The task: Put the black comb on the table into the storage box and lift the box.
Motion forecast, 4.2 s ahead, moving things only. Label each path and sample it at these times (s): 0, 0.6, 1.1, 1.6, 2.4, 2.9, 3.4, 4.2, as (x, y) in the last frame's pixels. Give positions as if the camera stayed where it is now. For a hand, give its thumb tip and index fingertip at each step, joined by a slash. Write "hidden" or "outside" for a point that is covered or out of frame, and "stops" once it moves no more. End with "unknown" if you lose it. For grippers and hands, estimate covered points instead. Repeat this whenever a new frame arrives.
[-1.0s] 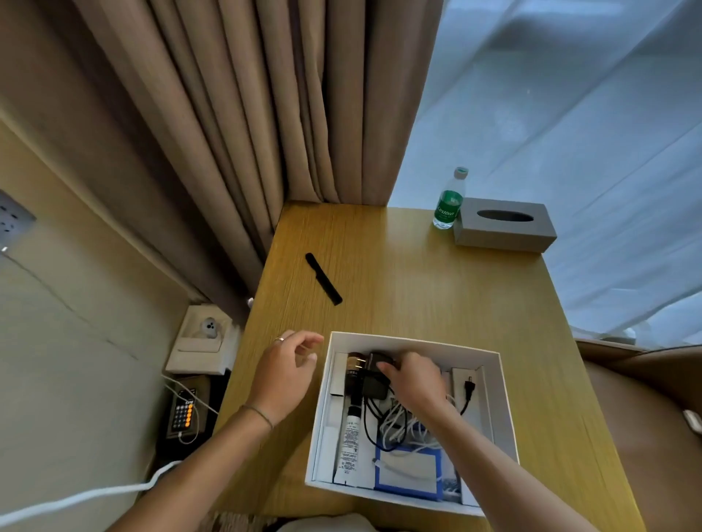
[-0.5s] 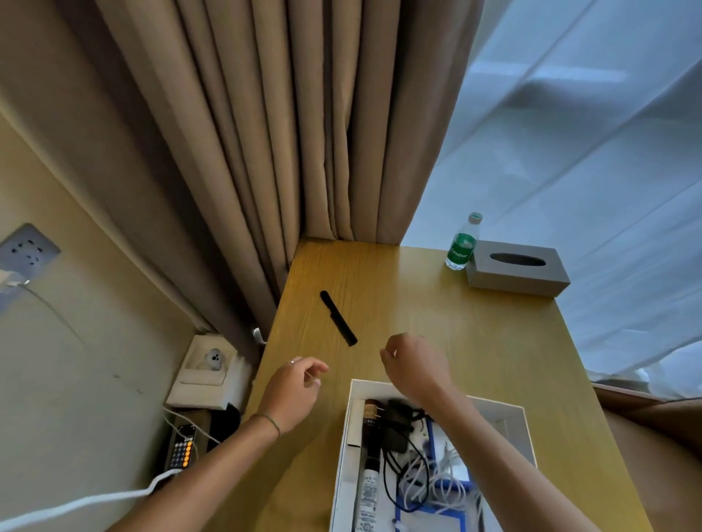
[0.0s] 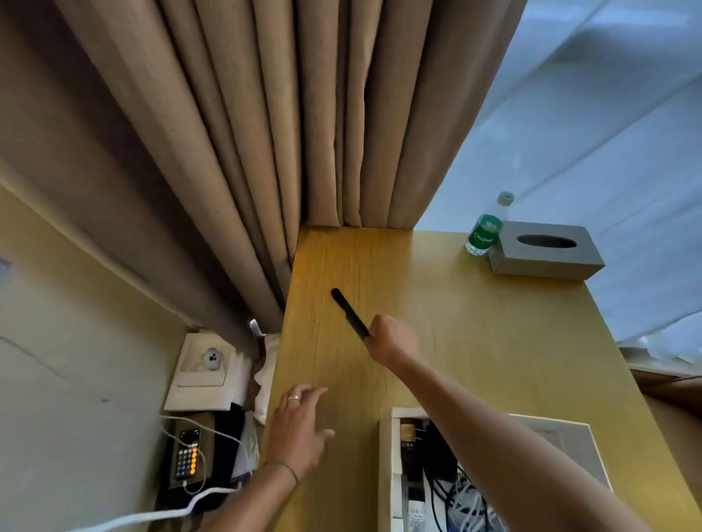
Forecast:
black comb: (352, 315) (348, 318) (423, 350) (492, 492) (502, 511) (505, 508) (519, 502) outside
white storage box: (494, 483) (494, 483) (494, 483) (494, 483) (494, 483) (487, 506) (499, 496) outside
black charger with cord: (439, 455) (439, 455) (439, 455) (439, 455) (439, 455) (445, 453) (462, 437) outside
left hand: (336, 424)/(325, 383) (340, 438)/(329, 386) (342, 441)/(329, 388) (337, 442)/(328, 391) (376, 458)/(373, 492) (397, 487)/outside (415, 454)/(412, 496) outside
right hand: (372, 334)/(375, 335) (365, 335)/(370, 337) (423, 388)/(426, 384) (485, 525)/outside (572, 500)/outside (599, 516)/outside (626, 529)/outside outside

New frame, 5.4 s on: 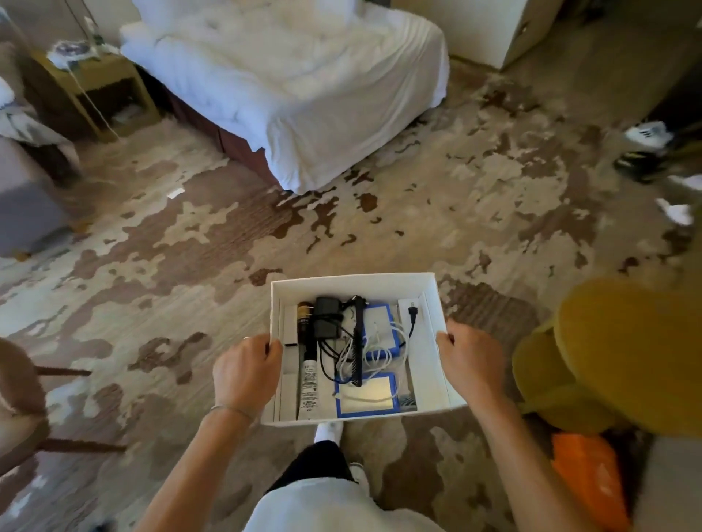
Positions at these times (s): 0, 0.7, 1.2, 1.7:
black comb: (358, 342) (580, 303) (681, 312) (696, 318)
white storage box: (360, 348) (582, 306) (684, 313) (700, 322)
black charger with cord: (327, 320) (549, 278) (640, 289) (654, 301)
left hand: (272, 341)/(267, 371) (506, 264)/(499, 280) (609, 269)/(601, 282) (630, 288)/(627, 300)
right hand: (442, 333)/(450, 357) (669, 343)/(672, 362) outside outside

